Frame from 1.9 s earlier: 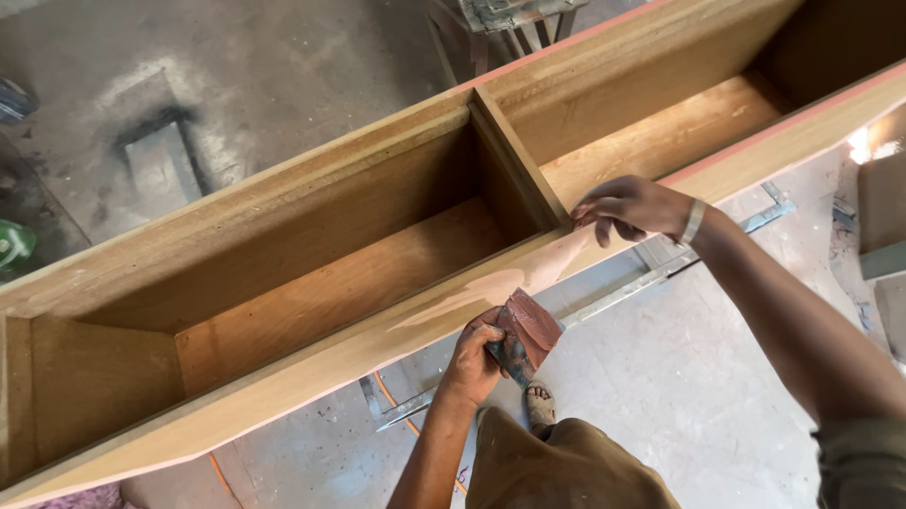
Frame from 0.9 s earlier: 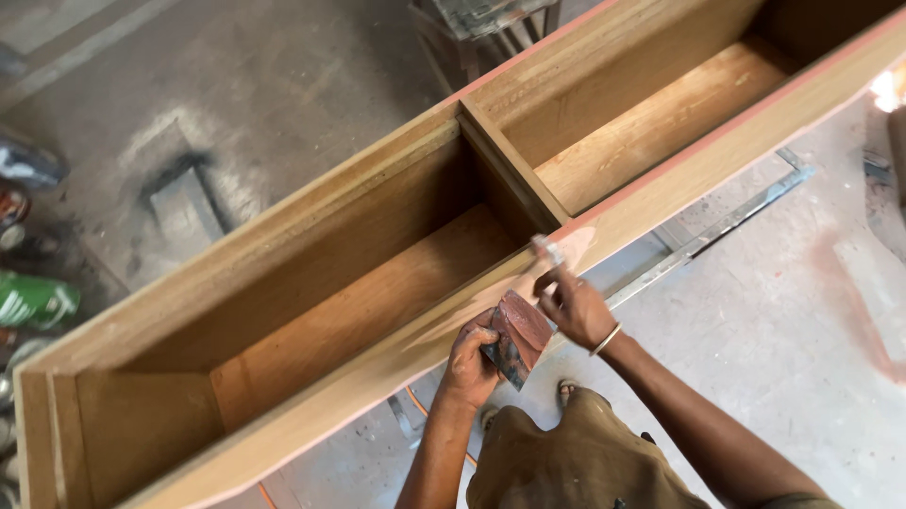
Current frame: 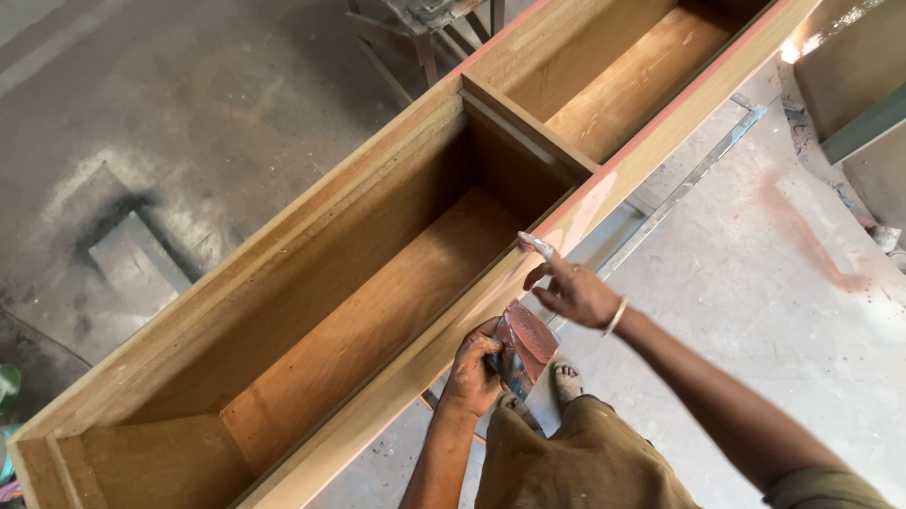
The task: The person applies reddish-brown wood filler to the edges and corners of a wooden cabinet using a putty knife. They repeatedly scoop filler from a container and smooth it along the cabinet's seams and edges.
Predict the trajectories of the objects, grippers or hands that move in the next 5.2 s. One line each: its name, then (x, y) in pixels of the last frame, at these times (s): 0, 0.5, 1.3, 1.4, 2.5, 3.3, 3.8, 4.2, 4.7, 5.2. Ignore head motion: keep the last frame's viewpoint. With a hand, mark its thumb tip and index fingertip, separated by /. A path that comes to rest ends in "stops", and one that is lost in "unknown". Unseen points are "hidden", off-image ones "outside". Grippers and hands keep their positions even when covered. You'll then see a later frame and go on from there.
flat metal putty knife with reddish-brown filler: (522, 348) (536, 336) (517, 331) (509, 341) (435, 432) (432, 410) (368, 434) (254, 499) outside outside
left hand: (493, 339)/(516, 324) (505, 332)/(523, 326) (495, 329)/(512, 312) (483, 337)/(503, 319) (401, 426)/(416, 413) (400, 414)/(415, 403) (330, 441)/(349, 420) (220, 505)/(245, 472) outside outside
right hand: (545, 291)/(537, 249) (587, 246)/(576, 187) (590, 224)/(592, 201) (557, 264)/(554, 244) (493, 505)/(463, 473) (550, 267)/(563, 212) (425, 406)/(412, 366) (462, 366)/(463, 341) (349, 468)/(337, 421) (348, 484)/(347, 439)

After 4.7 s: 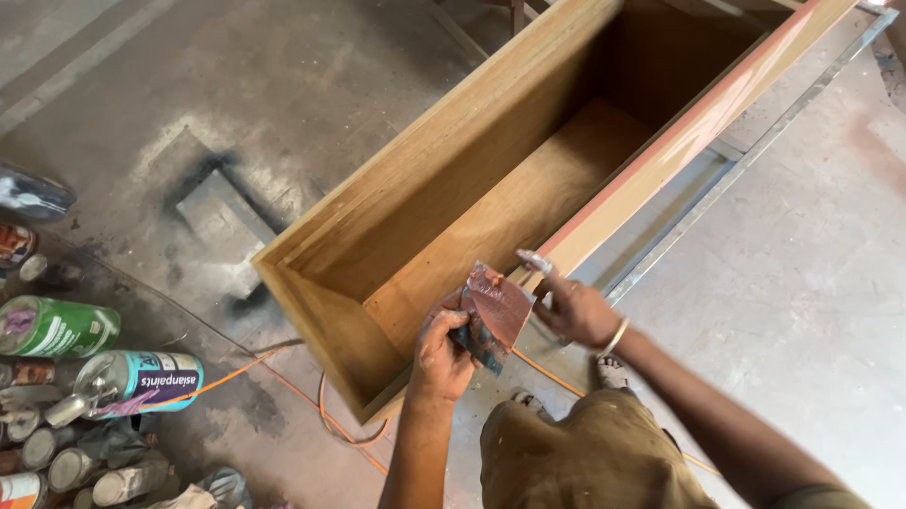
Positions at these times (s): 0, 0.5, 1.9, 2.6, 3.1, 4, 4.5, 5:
flat metal putty knife with reddish-brown filler: (491, 315) (470, 358) outside (392, 466) (387, 449) (319, 454) (316, 450) (313, 503)
left hand: (460, 311)/(482, 298) (440, 352)/(462, 339) outside (360, 451)/(372, 451) (356, 435)/(368, 430) (291, 458)/(306, 452) (288, 455)/(305, 434) (279, 485)/(299, 465)
right hand: (549, 299)/(538, 254) (568, 297)/(567, 254) outside (464, 485)/(432, 465) (486, 351)/(502, 284) (442, 399)/(450, 367) (427, 405)/(419, 385) outside/(266, 494)

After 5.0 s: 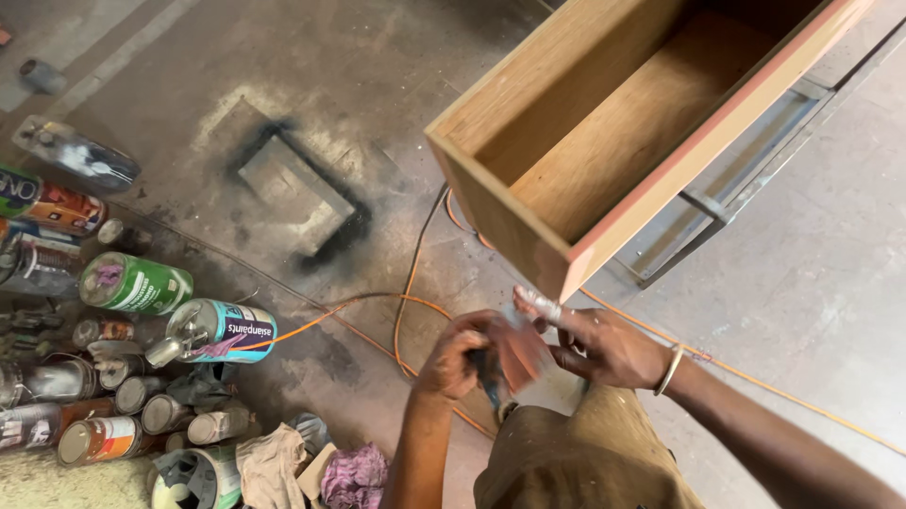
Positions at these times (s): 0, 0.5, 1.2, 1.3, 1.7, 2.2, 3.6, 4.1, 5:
flat metal putty knife with reddish-brown filler: (515, 353) (466, 324) (447, 220) (441, 220) (434, 210) (423, 198) (377, 127) (368, 128) (368, 160)
left hand: (479, 338)/(496, 320) (439, 297)/(465, 295) (434, 201)/(458, 200) (428, 198)/(452, 199) (427, 187)/(450, 194) (419, 176)/(440, 185) (367, 110)/(398, 101) (357, 116)/(383, 104) (365, 141)/(393, 139)
right hand: (554, 357)/(529, 297) (508, 352)/(486, 324) (517, 258)/(587, 236) (518, 262)/(579, 246) (517, 255)/(573, 233) (498, 245)/(553, 217) (451, 215)/(468, 218) (407, 156)/(429, 135) (415, 169)/(439, 142)

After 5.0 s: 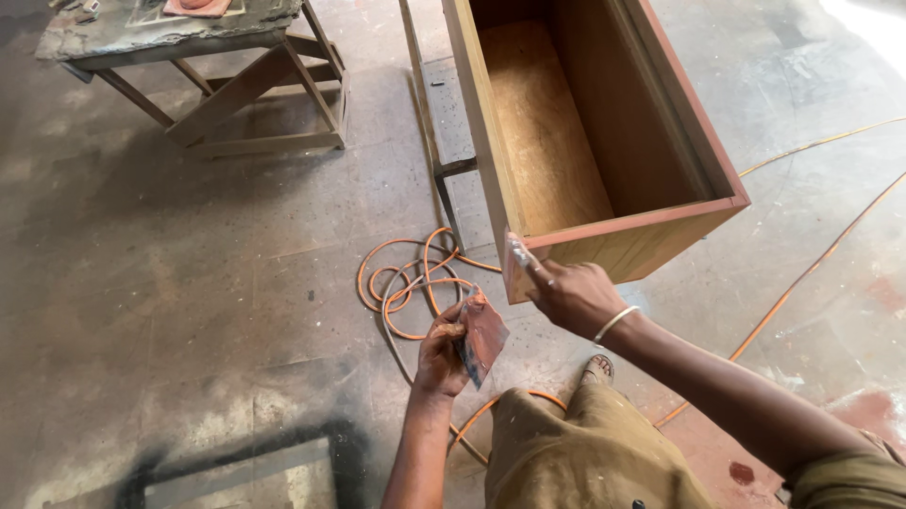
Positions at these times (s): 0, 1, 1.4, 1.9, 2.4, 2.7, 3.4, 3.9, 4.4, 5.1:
flat metal putty knife with reddish-brown filler: (481, 338) (625, 303) (471, 269) (343, 189) (401, 99) (426, 116) (405, 98) (433, 93) (443, 74) (418, 21)
left hand: (459, 328)/(477, 297) (595, 276)/(625, 266) (439, 246)/(464, 237) (330, 170)/(344, 176) (381, 85)/(408, 84) (421, 92)/(441, 106) (411, 73)/(422, 98) (438, 70)/(449, 93) (447, 49)/(462, 74) outside/(440, 22)
right hand: (537, 293)/(532, 251) (669, 288)/(654, 203) (504, 247)/(476, 201) (354, 222)/(329, 178) (417, 132)/(467, 93) (469, 181)/(520, 178) (489, 213)/(529, 211) (468, 202)/(518, 202) (488, 228)/(496, 232) (408, 34)/(429, 13)

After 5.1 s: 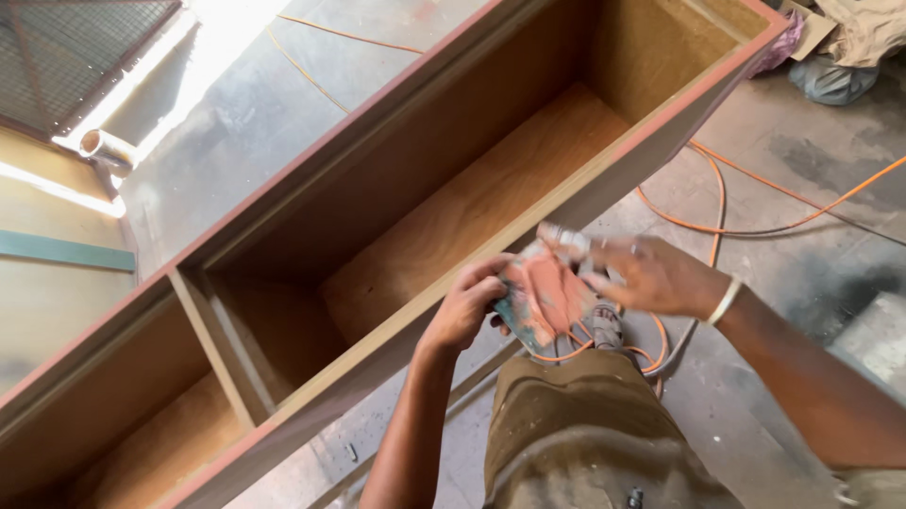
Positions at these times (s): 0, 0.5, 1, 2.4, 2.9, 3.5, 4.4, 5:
flat metal putty knife with reddish-brown filler: (544, 296) (520, 271) (536, 262) (339, 351) (298, 379) (237, 450) (212, 508) outside
left hand: (502, 288)/(526, 270) (481, 269)/(507, 251) (502, 264)/(526, 241) (303, 361)/(334, 328) (270, 407)/(279, 359) (212, 484)/(218, 431) outside/(199, 483) outside
right hand: (588, 283)/(566, 251) (607, 339)/(589, 337) (639, 201)/(656, 134) (513, 265)/(510, 226) (441, 339)/(444, 295) (406, 370)/(414, 331) (395, 365)/(401, 317) outside/(246, 502)

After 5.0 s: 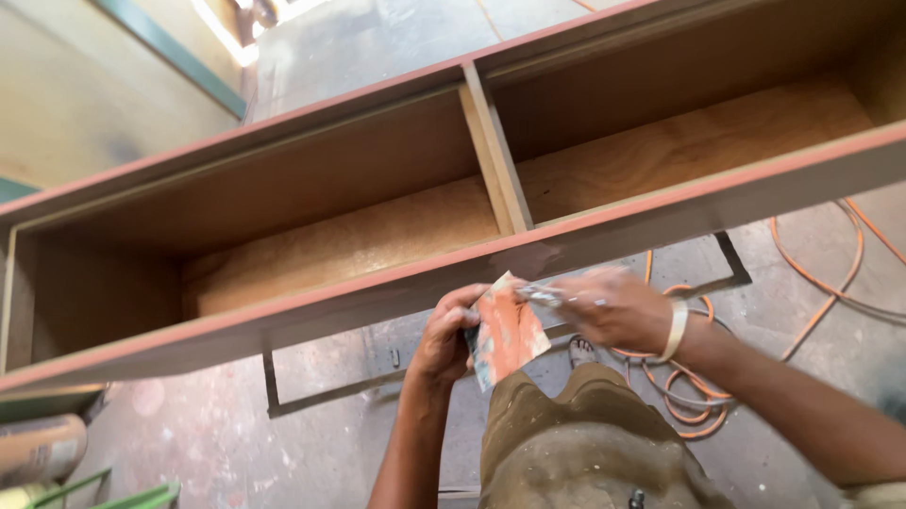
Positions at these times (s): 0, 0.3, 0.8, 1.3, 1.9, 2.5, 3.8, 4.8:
flat metal putty knife with reddish-brown filler: (507, 329) (553, 290) (554, 215) (549, 222) (534, 223) (548, 227) (575, 189) (575, 217)
left hand: (471, 315)/(508, 296) (511, 275)/(525, 256) (527, 227)/(522, 196) (529, 230)/(519, 206) (520, 235)/(510, 207) (530, 237)/(520, 207) (552, 205)/(539, 174) (543, 230)/(534, 196)
right hand: (552, 309)/(530, 286) (611, 255)/(576, 243) (570, 105)/(545, 104) (496, 107)/(485, 99) (483, 86)/(480, 99) (477, 98)/(470, 111) (518, 76)/(482, 63) (552, 90)/(514, 69)

